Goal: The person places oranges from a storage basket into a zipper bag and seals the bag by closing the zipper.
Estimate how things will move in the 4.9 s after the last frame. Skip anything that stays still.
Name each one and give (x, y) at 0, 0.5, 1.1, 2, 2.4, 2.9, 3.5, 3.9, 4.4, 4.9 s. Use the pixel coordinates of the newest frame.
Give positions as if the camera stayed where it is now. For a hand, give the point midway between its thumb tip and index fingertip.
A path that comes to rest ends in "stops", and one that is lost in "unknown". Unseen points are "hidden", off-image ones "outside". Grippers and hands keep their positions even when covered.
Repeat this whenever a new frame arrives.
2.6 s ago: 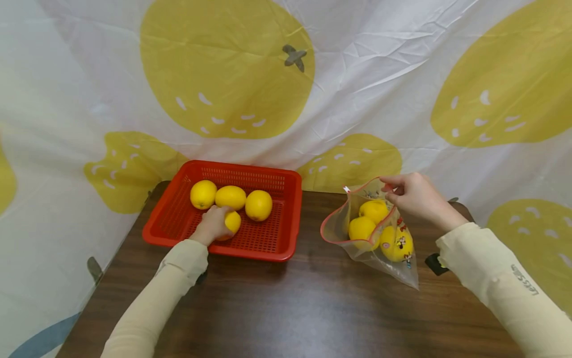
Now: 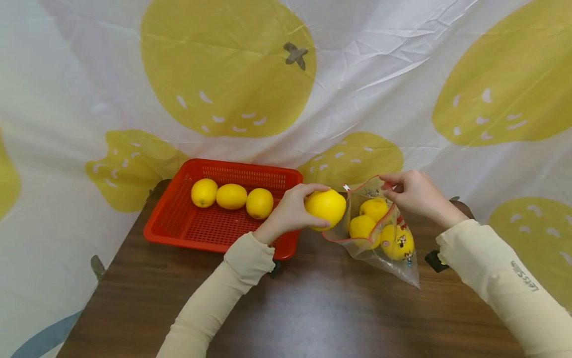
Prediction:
yellow citrus fruit: (326, 209) (346, 223) (348, 223) (350, 236) stops
left hand: (330, 205) (351, 216) (351, 217) (301, 182) (276, 176) (278, 188) (275, 198) (275, 201) (275, 203) (278, 198)

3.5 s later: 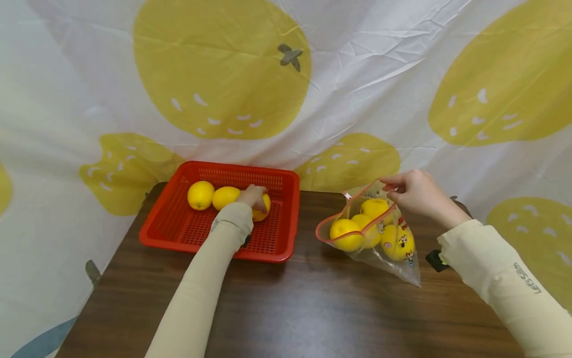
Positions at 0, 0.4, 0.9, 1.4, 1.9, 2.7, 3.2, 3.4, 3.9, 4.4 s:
yellow citrus fruit: (259, 206) (260, 208) (260, 209) (262, 203) (277, 201) (330, 213) (355, 215) (359, 214) (373, 219) (382, 255)
left hand: (272, 200) (272, 202) (272, 204) (275, 200) (288, 198) (337, 211) (361, 211) (364, 211) (363, 202) (315, 181)

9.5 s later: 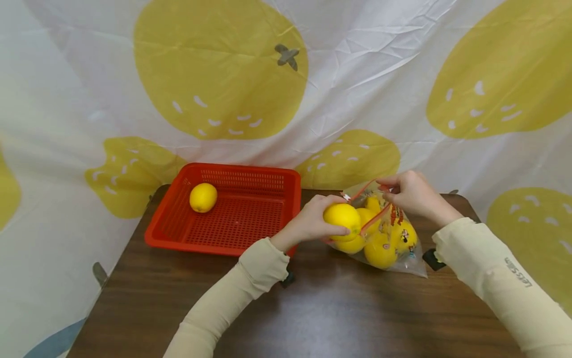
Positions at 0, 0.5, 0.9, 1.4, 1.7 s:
yellow citrus fruit: (342, 222) (358, 216) (359, 205) (378, 209) (378, 209)
left hand: (347, 215) (361, 205) (361, 196) (343, 192) (297, 182)

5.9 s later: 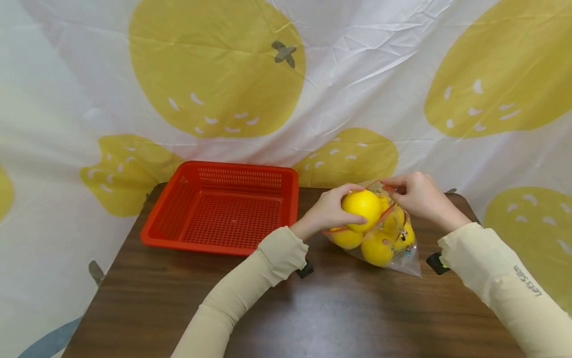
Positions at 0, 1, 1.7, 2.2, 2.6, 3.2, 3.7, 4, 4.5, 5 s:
yellow citrus fruit: (346, 237) (346, 237) (352, 251) (369, 259) (364, 256) (377, 239) (378, 243) (379, 243) (382, 243) (373, 250)
yellow citrus fruit: (377, 249) (377, 249) (386, 256) hidden hidden hidden hidden hidden hidden hidden
yellow citrus fruit: hidden (359, 210) (357, 222) (349, 222) (342, 219) (333, 230) (334, 233) stops
clear zipper bag with red seal: hidden (373, 227) (370, 231) (369, 231) (365, 229) (365, 242) stops

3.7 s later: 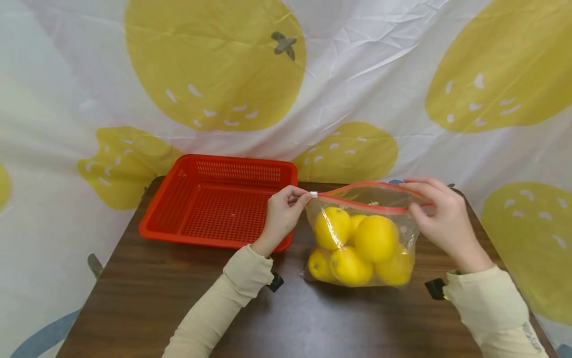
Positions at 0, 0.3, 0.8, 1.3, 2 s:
right hand: (398, 194) (327, 193) (318, 196) (348, 199) (434, 216)

